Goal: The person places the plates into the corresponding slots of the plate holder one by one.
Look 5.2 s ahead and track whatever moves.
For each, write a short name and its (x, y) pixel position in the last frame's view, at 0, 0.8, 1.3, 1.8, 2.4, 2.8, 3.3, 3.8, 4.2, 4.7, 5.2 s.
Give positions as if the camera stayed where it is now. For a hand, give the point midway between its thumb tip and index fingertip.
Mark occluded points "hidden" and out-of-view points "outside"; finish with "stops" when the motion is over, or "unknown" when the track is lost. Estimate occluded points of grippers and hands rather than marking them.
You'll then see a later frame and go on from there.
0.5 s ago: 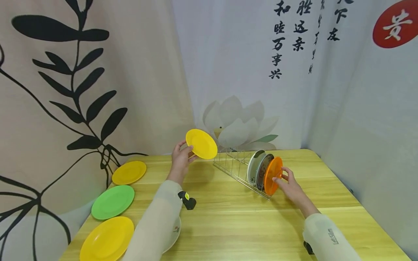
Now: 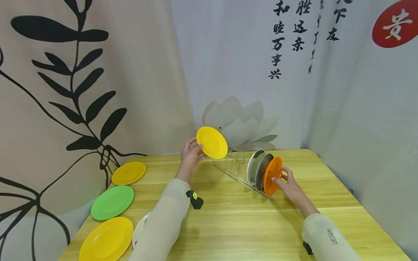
yellow plastic plate: (212, 143) (233, 146) (241, 151) (244, 154) (245, 162) stops
white patterned plate: (140, 228) (140, 228) (140, 228) (140, 228) (140, 228) (140, 228) (140, 228) (140, 228) (140, 228) (140, 228) (154, 232)
left hand: (197, 141) (219, 144) (229, 147) (232, 150) (230, 150) (222, 151) (204, 162) (173, 176) (157, 190) (152, 204) (152, 211)

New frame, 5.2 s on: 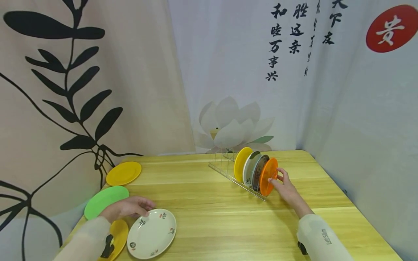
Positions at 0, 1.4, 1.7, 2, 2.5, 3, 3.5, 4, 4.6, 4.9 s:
white patterned plate: (152, 233) (168, 192) (174, 179) (182, 169) (187, 155) (196, 149) (208, 148) (218, 145) (230, 147) (231, 149)
left hand: (148, 212) (152, 180) (156, 170) (164, 161) (169, 152) (180, 148) (193, 147) (203, 143) (217, 144) (220, 146)

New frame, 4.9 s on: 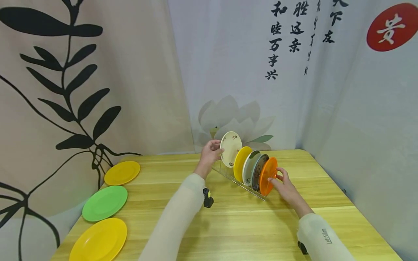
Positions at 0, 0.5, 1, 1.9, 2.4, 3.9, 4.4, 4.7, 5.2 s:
white patterned plate: (231, 149) (233, 158) stops
yellow plastic plate: (99, 241) (99, 241) (99, 241) (99, 241) (99, 241) (99, 241) (110, 229) (116, 222) (129, 208)
left hand: (219, 146) (221, 148) (217, 149) (178, 149) (151, 157) (84, 224) unknown

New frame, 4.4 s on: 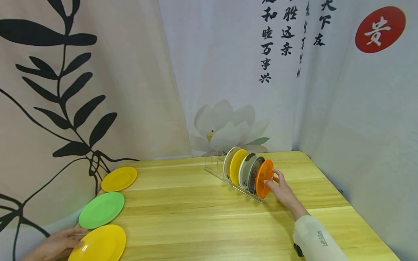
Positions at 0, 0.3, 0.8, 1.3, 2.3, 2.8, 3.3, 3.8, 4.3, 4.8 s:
yellow plastic plate: (108, 229) (114, 222) (123, 211) (150, 182) (176, 158) (188, 151) (200, 147) (210, 145) (218, 148) (222, 158)

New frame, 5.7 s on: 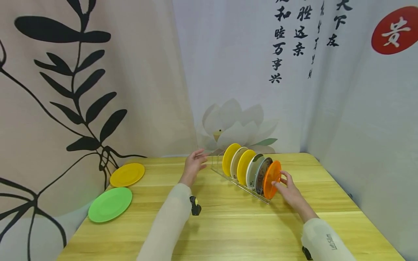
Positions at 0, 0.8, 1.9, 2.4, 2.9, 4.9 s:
left hand: (201, 153) (172, 159) (110, 181) (84, 198) (83, 209) (98, 209)

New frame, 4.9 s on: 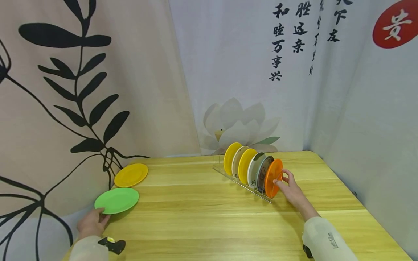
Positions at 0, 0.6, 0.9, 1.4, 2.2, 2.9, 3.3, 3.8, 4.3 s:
green plastic plate: (117, 201) (120, 190) (133, 178) (155, 165) (180, 151) (195, 142) (204, 140) (213, 140) (221, 144)
left hand: (102, 208) (103, 192) (116, 181) (137, 166) (164, 149) (181, 141) (191, 138) (200, 137) (209, 141)

